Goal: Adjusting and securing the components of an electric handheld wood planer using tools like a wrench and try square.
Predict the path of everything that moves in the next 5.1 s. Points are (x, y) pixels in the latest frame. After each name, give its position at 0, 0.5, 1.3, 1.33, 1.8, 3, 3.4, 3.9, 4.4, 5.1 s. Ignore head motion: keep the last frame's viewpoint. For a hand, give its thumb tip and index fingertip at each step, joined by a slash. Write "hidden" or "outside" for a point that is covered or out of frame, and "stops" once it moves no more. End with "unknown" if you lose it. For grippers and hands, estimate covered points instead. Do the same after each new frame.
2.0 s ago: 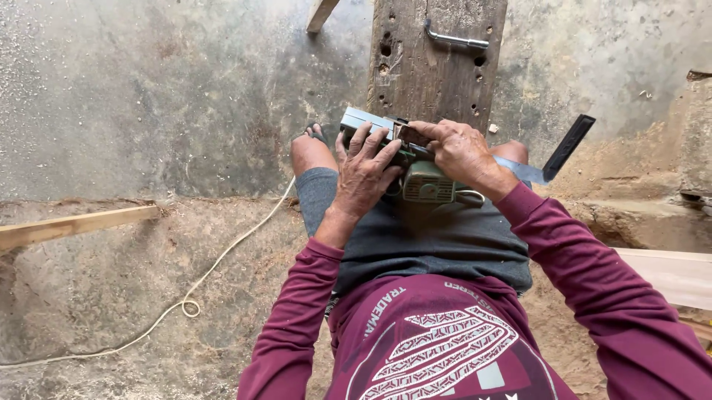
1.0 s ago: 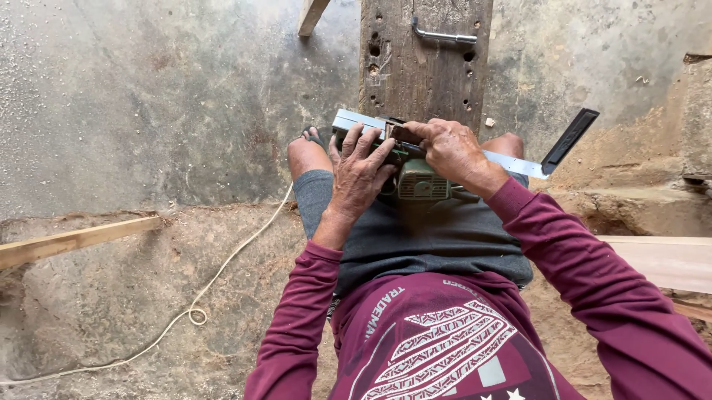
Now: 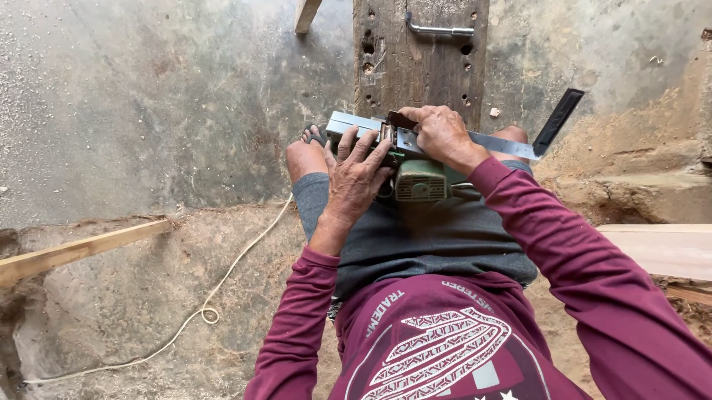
steel try square with black handle: (481, 140) (480, 140) (490, 160) (490, 160) (488, 160) (481, 143) (482, 145) (550, 23) (528, 118) (487, 120)
right hand: (417, 128)/(397, 114) (417, 128)/(395, 116) (424, 138)/(401, 123) (425, 141)/(400, 125) (424, 145)/(399, 128) (418, 132)/(397, 117) (420, 133)/(397, 118) (584, 12)/outside (575, 166)/(580, 147) (518, 180)/(523, 152)

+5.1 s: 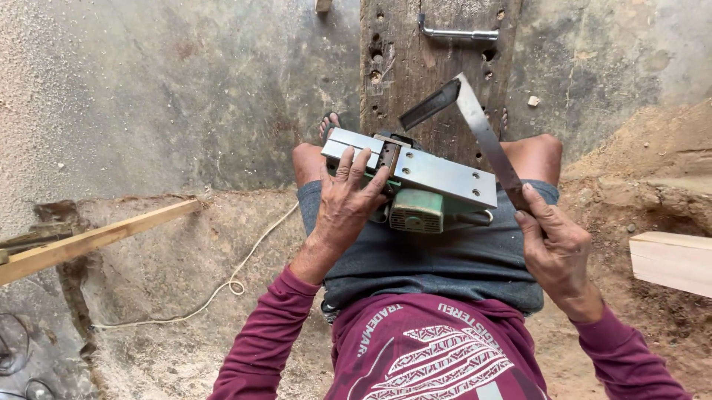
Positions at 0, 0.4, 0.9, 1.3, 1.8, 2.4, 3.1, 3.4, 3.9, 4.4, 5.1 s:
green electric wood planer: (408, 183) (408, 184) (407, 185) (408, 185) (408, 184) (407, 186) (410, 186) (412, 187) (404, 192) (397, 193) (406, 185)
steel try square with black handle: (491, 144) (474, 155) (487, 152) (479, 157) (480, 155) (523, 149) (590, 87) (522, 131) (604, 138) (506, 140) (505, 157)
left hand: (386, 199)/(387, 165) (385, 201)/(388, 163) (384, 200)/(386, 165) (385, 202)/(386, 166) (386, 200)/(388, 166) (384, 201)/(387, 172) (385, 200)/(388, 174) (387, 202)/(378, 174) (404, 196)/(379, 154) (364, 157)/(367, 128) (378, 197)/(375, 174)
right hand: (519, 215)/(527, 186) (507, 222)/(511, 195) (510, 223)/(517, 196) (507, 226)/(514, 198) (510, 223)/(517, 194) (592, 189)/(597, 164) (597, 85)/(630, 54) (477, 113)/(476, 81) (675, 139)/(665, 137) (620, 179)/(636, 156) (477, 157)/(459, 123)

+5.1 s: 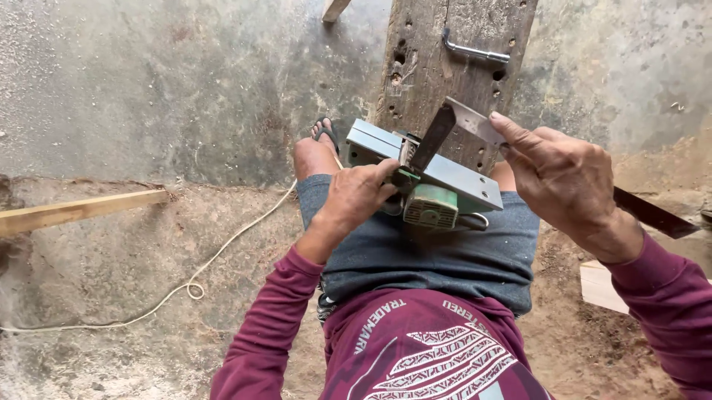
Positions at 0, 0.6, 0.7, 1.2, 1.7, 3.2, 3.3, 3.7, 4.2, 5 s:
steel try square with black handle: (534, 150) (532, 149) (535, 138) (531, 145) (545, 129) (533, 175) (514, 176) (513, 191) (509, 187) (507, 185)
left hand: (395, 189)/(395, 166) (394, 185)/(398, 163) (394, 186)/(398, 163) (394, 184)/(398, 161) (393, 185)/(398, 158) (397, 182)/(403, 152) stops
right hand: (507, 150)/(495, 116) (495, 141)/(480, 109) (501, 137)/(486, 106) (497, 141)/(485, 112) (542, 127)/(532, 109) (471, 112)/(456, 93) (454, 134)/(439, 104) (438, 155)/(424, 133) (436, 158)/(420, 138) (439, 155)/(424, 140)

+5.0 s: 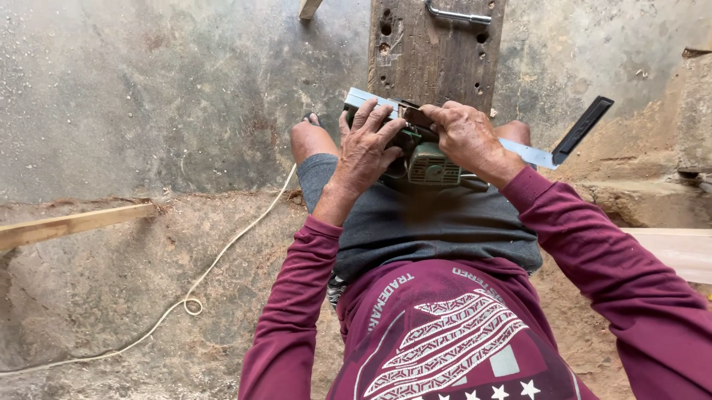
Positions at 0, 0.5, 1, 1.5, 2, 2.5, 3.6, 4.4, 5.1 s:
steel try square with black handle: (503, 144) (505, 144) (505, 147) (497, 132) (498, 132) (497, 131) (498, 129) (506, 139) (505, 142)
right hand: (435, 124)/(419, 111) (438, 123)/(419, 110) (437, 119)/(420, 107) (434, 108)/(419, 95) (432, 108)/(417, 96) (436, 106)/(420, 93) (436, 106)/(422, 94) (440, 116)/(423, 102) (439, 116)/(424, 104)

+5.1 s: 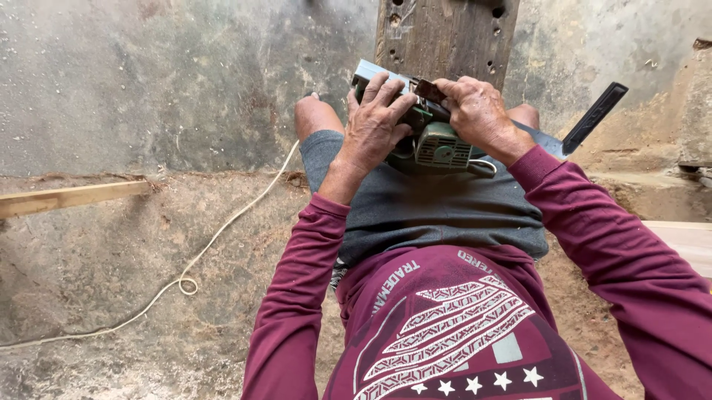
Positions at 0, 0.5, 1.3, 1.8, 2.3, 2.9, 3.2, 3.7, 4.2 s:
green electric wood planer: (428, 124) (431, 123) (430, 122) (431, 123) (431, 125) (429, 123) (429, 122) (453, 108) (444, 117)
steel try square with black handle: (515, 127) (523, 110) (523, 106) (526, 102) (535, 103) (551, 110) (551, 105) outside outside
left hand: (406, 132)/(413, 97) (405, 133)/(418, 96) (407, 134)/(419, 97) (407, 134)/(419, 97) (405, 135)/(417, 99) (405, 132)/(417, 97) (404, 132)/(417, 96) (425, 120)/(382, 74) (432, 107)/(374, 85)
right hand: (448, 98)/(432, 85) (445, 86)/(431, 73) (445, 87)/(431, 74) (445, 89)/(430, 76) (447, 89)/(432, 75) (448, 98)/(432, 85) (447, 96)/(432, 85) outside outside/(547, 10)

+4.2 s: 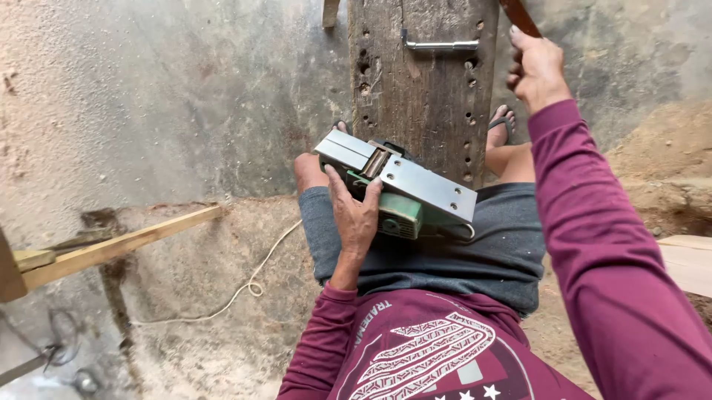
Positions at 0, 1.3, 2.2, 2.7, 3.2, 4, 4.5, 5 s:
steel try square with black handle: (514, 9) (419, 28) stops
L-shaped metal socket wrench: (439, 46) (423, 123) (409, 132) (408, 129) (409, 132) (413, 149) stops
left hand: (379, 182)/(326, 167) (378, 178)/(327, 168) (376, 150)/(366, 132) (399, 154)/(396, 149) (399, 158)/(387, 154) (358, 146)/(353, 143) (369, 192)/(353, 158) (374, 209)/(373, 177)
right hand: (517, 29)/(519, 40) (434, 133)/(422, 120) (422, 109)/(417, 100) (416, 112)/(406, 104) (424, 118)/(407, 111) (426, 119)/(423, 125) (432, 116)/(426, 120) (422, 119)/(416, 114)

